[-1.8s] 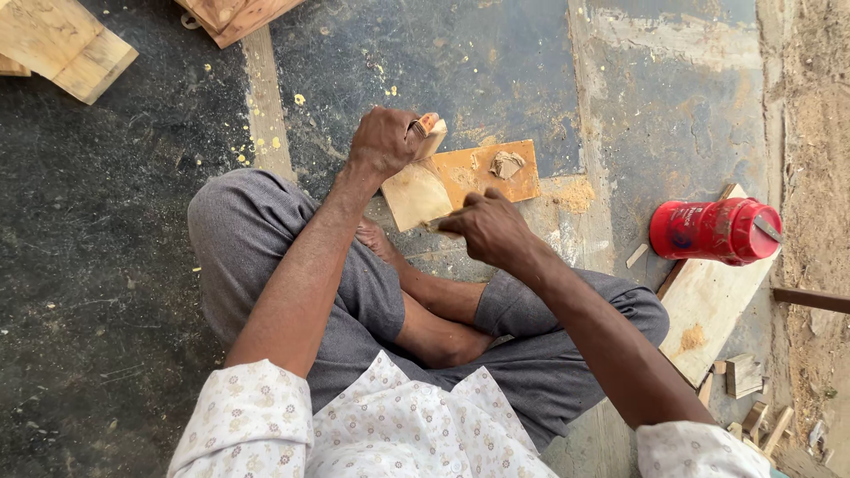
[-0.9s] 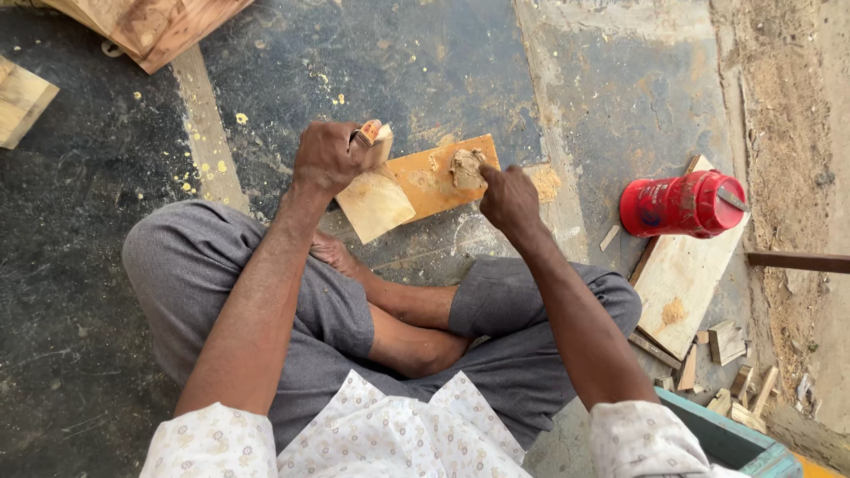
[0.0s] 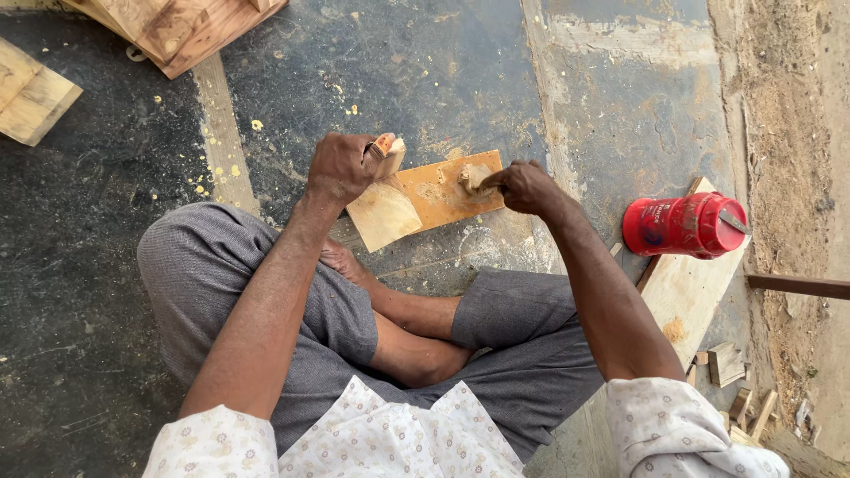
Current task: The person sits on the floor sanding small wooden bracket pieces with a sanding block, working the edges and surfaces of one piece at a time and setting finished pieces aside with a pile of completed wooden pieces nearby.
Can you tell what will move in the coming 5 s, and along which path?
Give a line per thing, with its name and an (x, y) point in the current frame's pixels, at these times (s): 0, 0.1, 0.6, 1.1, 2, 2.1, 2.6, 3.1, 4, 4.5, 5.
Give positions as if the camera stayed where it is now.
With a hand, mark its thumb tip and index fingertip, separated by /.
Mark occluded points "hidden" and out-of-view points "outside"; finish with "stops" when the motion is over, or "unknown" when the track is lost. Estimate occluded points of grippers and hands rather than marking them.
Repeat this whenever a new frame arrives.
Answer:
wooden bracket with brown back and pale shelf: (384, 202) (384, 201) (383, 200) (383, 201) (378, 203) (385, 215) (396, 205) (411, 237) (358, 198) (369, 199) (377, 191)
dark flat scraper with putty on its edge: (481, 186) (489, 191) (501, 198) (483, 186) (496, 228) (491, 232) (522, 222) (523, 209) (424, 231) (383, 258) (436, 234)
left hand: (386, 139)/(372, 160) (386, 137)/(374, 158) (387, 135)/(374, 155) (389, 138)/(371, 163) (351, 136)/(369, 104) (407, 202)/(388, 136) (368, 205)/(371, 175) (358, 230)/(366, 198) (304, 138)/(316, 154) (309, 144)/(320, 163) (318, 138)/(326, 155)
right hand: (505, 182)/(482, 186) (511, 189)/(491, 192) (516, 215)/(500, 200) (497, 193)/(485, 188) (500, 226)/(498, 215) (498, 232)/(498, 217) (538, 222)/(532, 202) (549, 220)/(537, 196) (424, 242)/(421, 223) (374, 260)/(380, 231) (439, 241)/(418, 215)

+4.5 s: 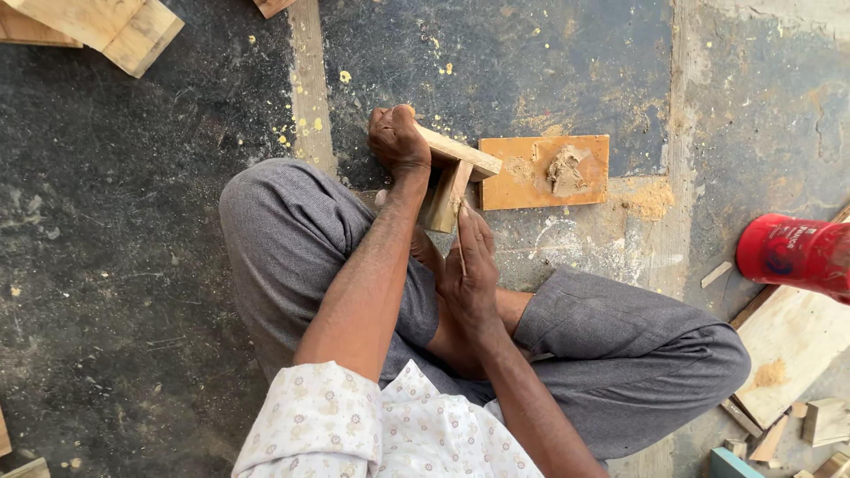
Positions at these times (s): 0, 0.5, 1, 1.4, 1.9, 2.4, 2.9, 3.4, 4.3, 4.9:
wooden bracket with brown back and pale shelf: (453, 170) (463, 163) (472, 159) (472, 160) (472, 161) (468, 189) (458, 185) (456, 190) (467, 187) (466, 186)
dark flat scraper with putty on its edge: (461, 239) (523, 222) (484, 192) (471, 211) (481, 224) (565, 228) (485, 193) (484, 180) (494, 215) (484, 211)
left hand: (402, 103)/(408, 124) (411, 97)/(416, 117) (419, 94)/(427, 114) (422, 93)/(426, 115) (422, 94)/(426, 117) (537, 123)/(481, 122) (527, 132)/(478, 122) (534, 115)/(485, 117) (532, 120)/(490, 119) (531, 124)/(489, 120)
right hand: (451, 238)/(464, 210) (524, 230)/(507, 197) (503, 214)/(483, 191) (487, 212)/(472, 204) (496, 236)/(472, 228) (568, 238)/(564, 217) (492, 220)/(488, 185) (506, 185)/(479, 167) (513, 218)/(484, 213) (508, 216)/(476, 214)

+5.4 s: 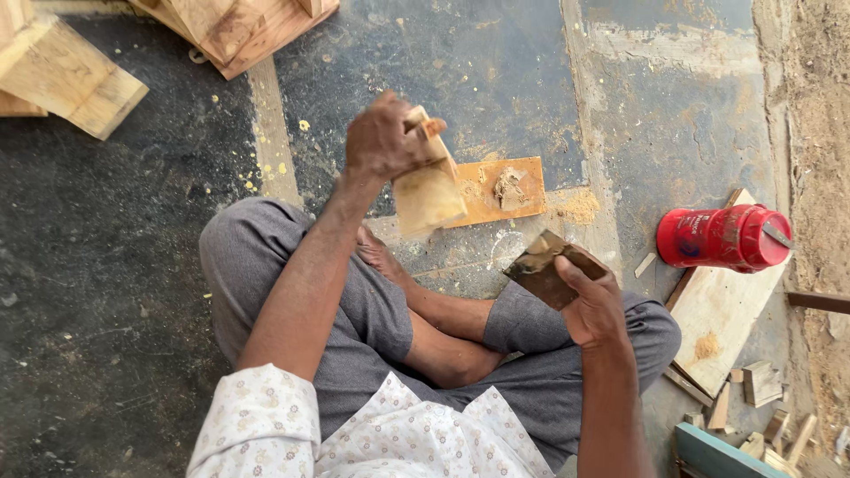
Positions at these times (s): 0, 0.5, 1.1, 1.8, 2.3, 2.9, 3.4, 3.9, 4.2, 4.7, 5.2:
wooden bracket with brown back and pale shelf: (426, 179) (404, 153) (375, 174) (397, 117) (389, 99) (431, 174) (436, 177) (437, 197) (432, 206) (433, 186) (384, 157)
dark flat scraper with putty on its edge: (551, 270) (543, 276) (516, 288) (511, 296) (502, 299) (488, 215) (522, 228) (518, 222) (484, 200) (533, 237) (531, 226)
left hand: (442, 128)/(408, 129) (376, 96)/(407, 124) (359, 117)/(398, 131) (362, 118)/(382, 132) (356, 129)/(378, 138) (406, 129)/(378, 160) (406, 123)/(382, 154) (416, 138)/(392, 168) (426, 157)/(399, 184) (410, 132)/(392, 164) (334, 106)/(361, 128)
right hand: (562, 263)/(554, 245) (560, 272)/(552, 248) (533, 283)/(526, 264) (527, 286)/(519, 271) (517, 291)/(509, 278) (503, 248)/(473, 236) (537, 249)/(514, 235) (528, 248)/(514, 233) (481, 248)/(455, 232) (542, 257)/(523, 242) (534, 241)/(536, 223)

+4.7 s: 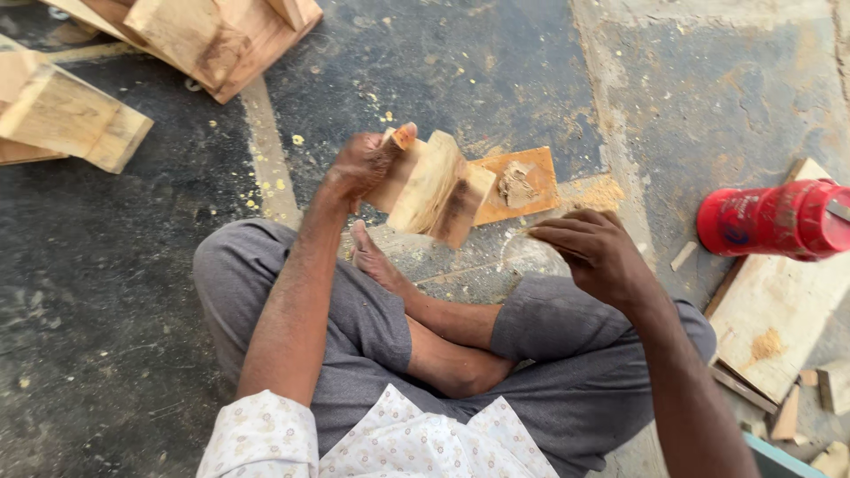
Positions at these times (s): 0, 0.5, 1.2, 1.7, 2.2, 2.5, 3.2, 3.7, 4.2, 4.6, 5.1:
wooden bracket with brown back and pale shelf: (430, 186) (381, 159) outside outside outside outside outside outside stops
pale yellowish wooden bracket with metal hanger: (76, 117) (76, 117) (76, 117) (76, 117) (76, 117) (76, 117) (76, 117) (76, 117) (76, 117) (70, 95) (149, 80)
dark flat scraper with putty on its edge: (547, 231) (552, 216) hidden hidden hidden hidden hidden (561, 221) (545, 221) (538, 214) (539, 210)
small reddish wooden bracket: (13, 106) (13, 106) (13, 106) (13, 106) (13, 106) (13, 106) (13, 106) (13, 106) (13, 106) outside (99, 182)
left hand: (407, 130)/(395, 164) (330, 111)/(362, 130) outside outside outside outside outside (210, 61)/(165, 29) (171, 18)/outside (59, 86)/outside (91, 101)/(91, 93)
right hand: (558, 252)/(535, 237) (556, 232)/(557, 212) (366, 178)/(330, 193) (362, 186)/(326, 206) (353, 198)/(374, 190) (350, 204)/(370, 193) (355, 205)/(368, 197) (351, 227)/(356, 216) (555, 215)/(563, 189) (545, 208)/(541, 185) (546, 207)/(547, 189)

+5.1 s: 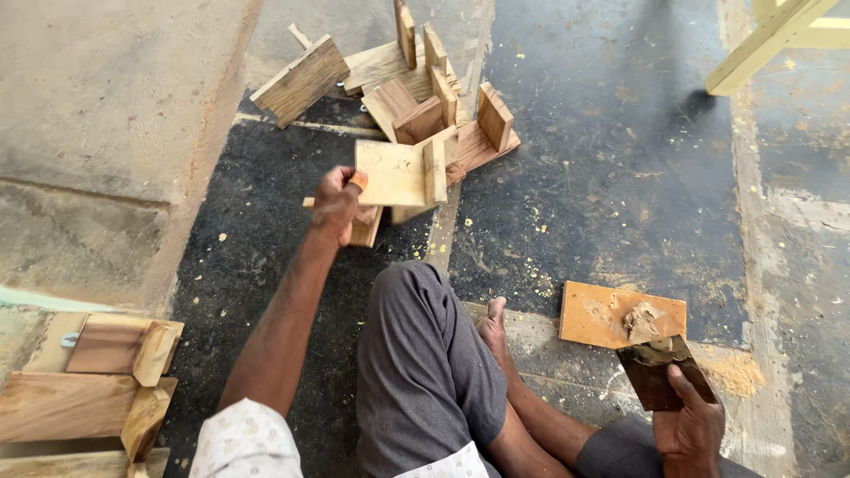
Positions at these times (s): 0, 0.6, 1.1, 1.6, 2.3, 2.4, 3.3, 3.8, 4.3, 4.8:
pale yellowish wooden bracket with metal hanger: (401, 174) (549, 333) (544, 343) (531, 301) stops
dark flat scraper with putty on its edge: (663, 372) (652, 295) (608, 271) (656, 377) (555, 359) (566, 321) (561, 324) (548, 309) (543, 402) (572, 354)
left hand: (364, 176)/(364, 171) (512, 364)/(508, 343) (503, 289)/(553, 308) (487, 274)/(535, 269) (502, 281)/(545, 281) (504, 281)/(549, 284) (498, 271)/(545, 273) (507, 274)/(553, 277) (497, 271)/(548, 269) (499, 272)/(547, 271)
right hand: (672, 372)/(676, 355) (684, 307)/(673, 287) (641, 279)/(625, 260) (661, 389)/(677, 366) (566, 395)/(546, 352) (569, 364)/(544, 331) (570, 350)/(554, 321) (570, 351)/(542, 317) (554, 425)/(536, 388) (581, 395)/(551, 355)

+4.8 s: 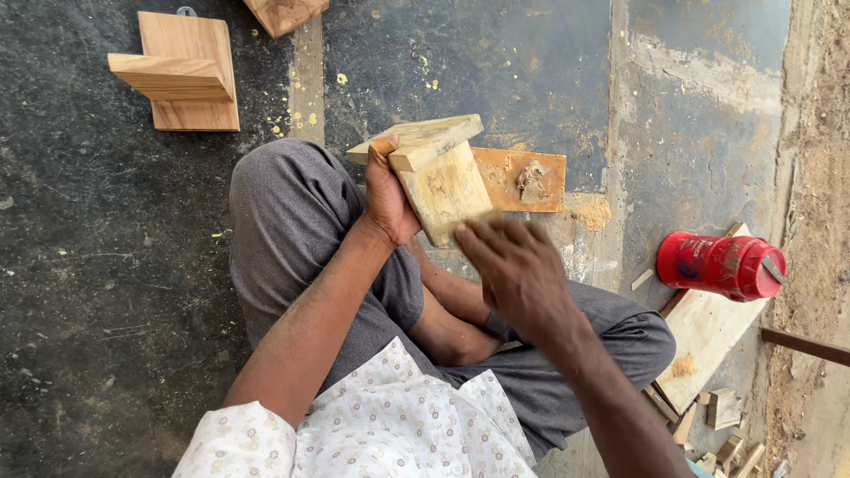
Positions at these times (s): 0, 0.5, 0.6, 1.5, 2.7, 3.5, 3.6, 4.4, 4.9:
pale yellowish wooden bracket with metal hanger: (430, 173) (431, 173) (431, 177) (423, 170) (427, 144) (426, 171) stops
dark flat scraper with putty on its edge: (478, 223) (469, 262) (475, 201) (445, 181) (508, 206) (547, 208) (528, 204) (516, 194) (522, 187)
left hand: (389, 137)/(441, 132) (392, 138)/(447, 133) (395, 136)/(450, 134) (401, 142)/(452, 145) (397, 133)/(406, 121) (390, 84)/(400, 89) stops
right hand: (487, 261)/(458, 228) (487, 279)/(458, 254) (503, 231)/(467, 203) (460, 210)/(431, 191) (533, 200)/(527, 180) (554, 224)/(550, 209) (548, 218)/(544, 206) (528, 200)/(519, 200) (531, 202)/(526, 181)

